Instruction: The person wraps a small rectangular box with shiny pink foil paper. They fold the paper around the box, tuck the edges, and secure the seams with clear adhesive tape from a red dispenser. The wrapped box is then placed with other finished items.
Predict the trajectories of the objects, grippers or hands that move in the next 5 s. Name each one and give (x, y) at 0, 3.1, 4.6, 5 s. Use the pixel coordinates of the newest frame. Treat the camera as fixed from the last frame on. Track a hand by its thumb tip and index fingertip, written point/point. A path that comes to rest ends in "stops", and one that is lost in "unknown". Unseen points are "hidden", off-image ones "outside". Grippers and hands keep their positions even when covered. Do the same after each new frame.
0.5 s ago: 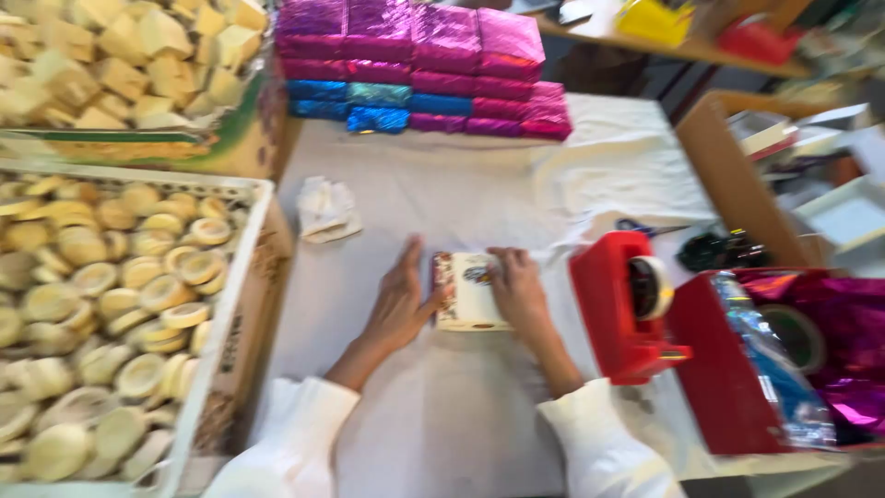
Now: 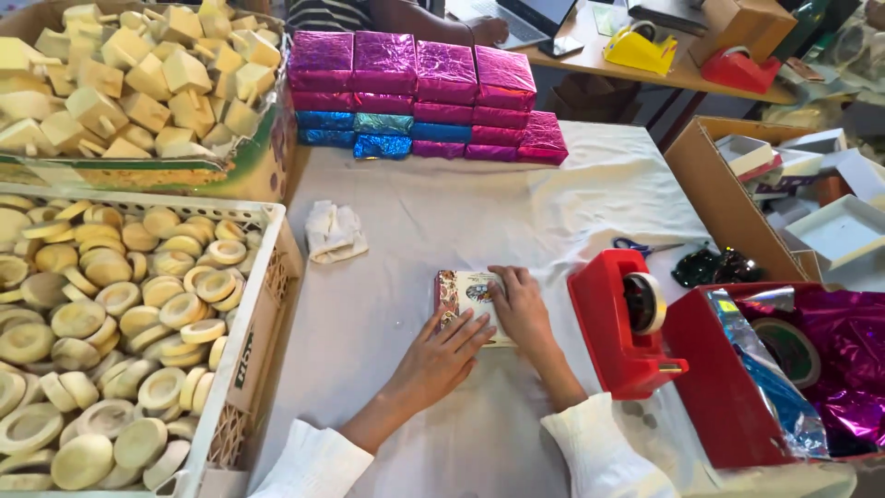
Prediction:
small cream printed box: (474, 304) (490, 298) (493, 322) (486, 317)
pink and silver foil sheet: (841, 353) (851, 293) (571, 313) (543, 329)
left hand: (476, 361)/(492, 326) (491, 367)/(504, 343) (433, 267)/(451, 271) (482, 263)/(498, 271)
right hand: (493, 283)/(493, 267) (843, 271)/(857, 274) (476, 323)/(477, 314) (481, 326)/(476, 319)

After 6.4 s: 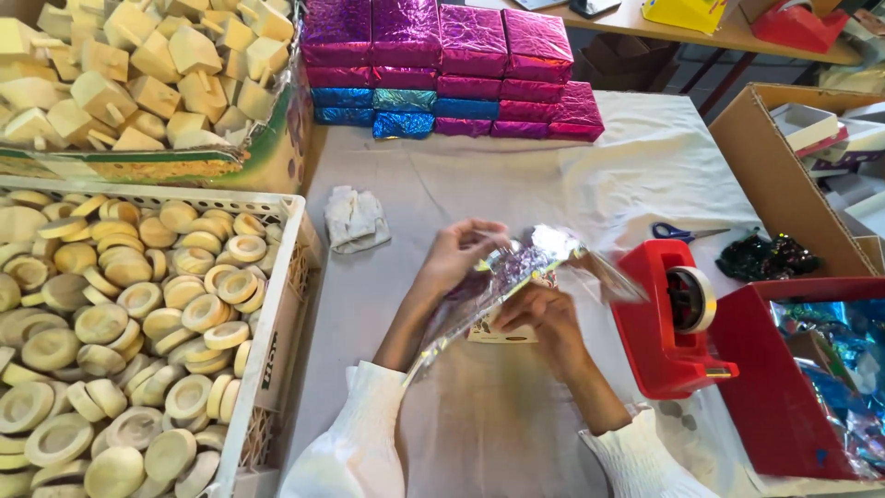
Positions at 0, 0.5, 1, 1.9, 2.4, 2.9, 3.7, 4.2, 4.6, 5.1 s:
small cream printed box: (501, 318) (501, 318) hidden hidden hidden hidden hidden hidden hidden (529, 273)
pink and silver foil sheet: (514, 274) (551, 278) (505, 280) (508, 308) (537, 322) (497, 298) (512, 287) (502, 302) (484, 298) (482, 298)
left hand: (505, 246)/(504, 236) (523, 239)/(531, 230) (448, 202)/(445, 191) (424, 202)/(445, 212) (517, 403)/(577, 304) (441, 207)/(417, 180) (504, 286)/(502, 266) (525, 321)/(515, 268) (518, 328)/(505, 258) (510, 319)/(498, 253)
right hand: (539, 315)/(522, 323) (564, 272)/(554, 251) (568, 260)/(565, 252) (558, 277)/(560, 263) (598, 259)/(554, 251) (546, 287)/(550, 265) (558, 275)/(557, 273) (583, 255)/(573, 267) (563, 291)/(554, 284) (555, 287)/(550, 262)

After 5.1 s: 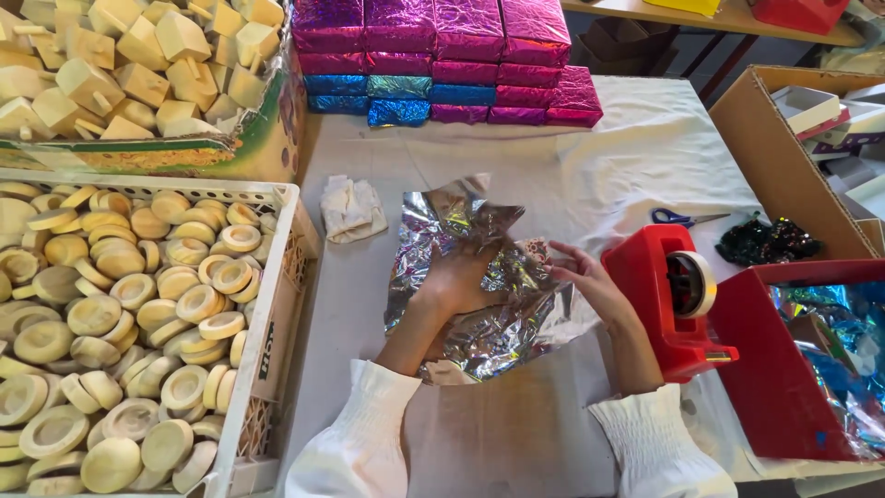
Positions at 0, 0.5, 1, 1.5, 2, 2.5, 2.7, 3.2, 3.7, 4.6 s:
small cream printed box: (528, 257) (584, 233) (582, 238) (540, 232) (490, 257) (480, 233) (479, 236) (477, 240) (476, 253) (483, 258)
pink and silver foil sheet: (481, 284) (468, 264) (482, 278) (457, 295) (442, 280) (474, 276) (470, 268) (485, 269) (482, 267) (481, 261)
left hand: (510, 304)/(497, 238) (505, 300)/(484, 236) (520, 315)/(502, 243) (487, 279)/(491, 260) (454, 217)/(450, 229) (452, 225)/(419, 216) (453, 229)/(418, 218) (457, 245)/(422, 228) (463, 278)/(407, 220) (416, 234)/(424, 223)
right hand: (555, 270)/(550, 246) (597, 247)/(642, 207) (612, 267)/(658, 224) (571, 270)/(605, 226) (530, 297)/(545, 255) (549, 265)/(546, 239) (552, 254)/(548, 242) (555, 287)/(554, 268) (536, 287)/(539, 254) (517, 298)/(520, 244)

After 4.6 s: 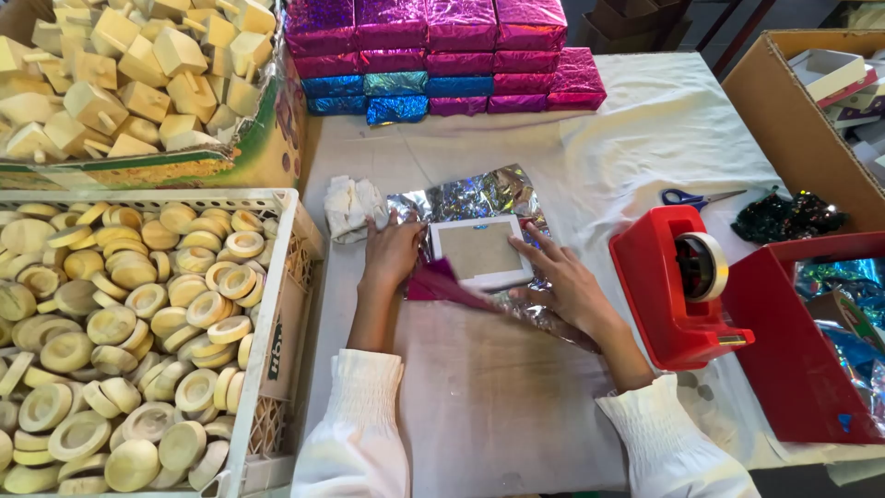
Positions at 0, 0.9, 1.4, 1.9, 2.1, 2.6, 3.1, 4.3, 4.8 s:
small cream printed box: (480, 253) (483, 274) (484, 277) (482, 274) (482, 269) (494, 271) (491, 261) (500, 253) (484, 257)
pink and silver foil sheet: (481, 256) (469, 253) (484, 282) (475, 256) (473, 250) (484, 246) (474, 253) stops
left hand: (416, 232)/(425, 222) (421, 233)/(424, 214) (445, 235)/(423, 207) (443, 273)/(415, 200) (443, 271)/(417, 200) (489, 307)/(482, 264) (477, 284)/(471, 271) (489, 272)/(491, 220) (474, 272)/(468, 229)
right hand: (515, 291)/(516, 237) (520, 321)/(513, 260) (517, 312)/(516, 259) (522, 283)/(529, 250) (520, 282)/(531, 249) (577, 280)/(552, 247) (548, 293)/(538, 247) (494, 316)/(503, 281) (495, 314)/(493, 275)

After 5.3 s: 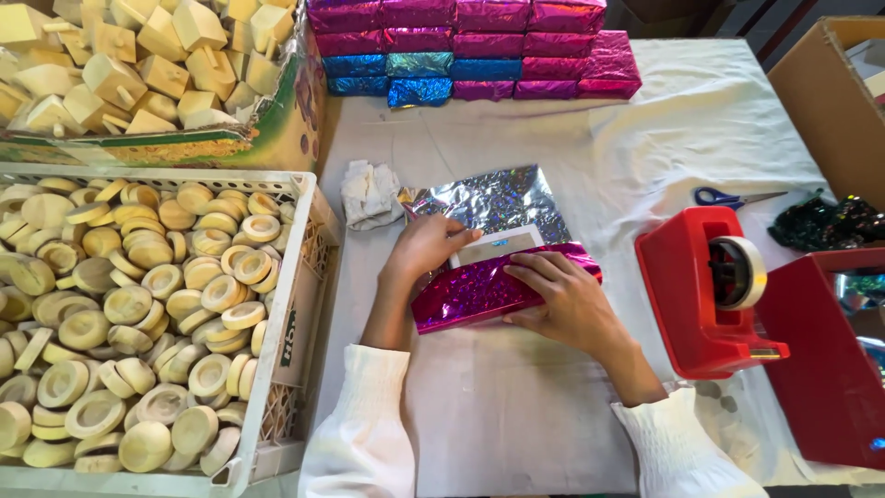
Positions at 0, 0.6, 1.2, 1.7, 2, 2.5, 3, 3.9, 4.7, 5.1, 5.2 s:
pink and silver foil sheet: (498, 253) (499, 253) (501, 258) (508, 273) (508, 276) (509, 270) (507, 270) (520, 254) (518, 255) stops
left hand: (480, 236)/(460, 244) (462, 194)/(451, 181) (469, 203)/(458, 191) (499, 250)/(490, 245) (489, 275)/(491, 263) (506, 320)/(498, 265) (500, 318)/(502, 273) (508, 295)/(515, 257) (511, 299)/(518, 237) (464, 233)/(465, 198) (433, 226)/(438, 188)
right hand: (506, 322)/(508, 268) (504, 322)/(507, 270) (508, 323)/(512, 272) (510, 322)/(514, 269) (511, 321)/(515, 270) (513, 317)/(523, 271) (570, 277)/(561, 250) (589, 249)/(616, 208) (547, 295)/(547, 269) stops

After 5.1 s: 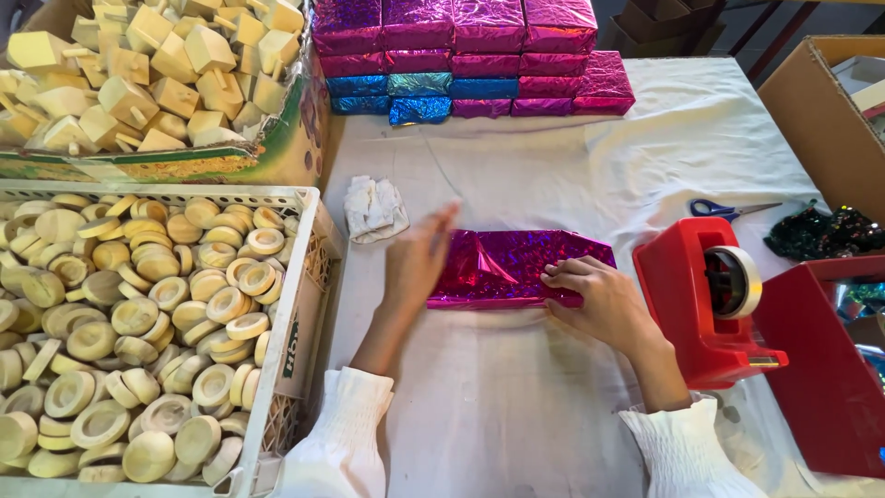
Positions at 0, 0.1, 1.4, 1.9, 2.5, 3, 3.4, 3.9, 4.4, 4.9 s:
left hand: (464, 244)/(464, 209) (434, 238)/(438, 201) (530, 317)/(520, 263) (522, 307)/(517, 268) (517, 306)/(516, 270) (522, 291)/(515, 270) (520, 291)/(514, 268) (506, 281)/(511, 271) (520, 314)/(511, 275) (515, 305)/(511, 282)
right hand: (550, 303)/(548, 278) (550, 303)/(547, 279) (550, 304)/(547, 280) (579, 253)/(581, 237) (541, 287)/(533, 255) (540, 286)/(536, 271) (533, 291)/(533, 272) (536, 314)/(525, 288) (532, 318)/(524, 284) (535, 309)/(533, 255)

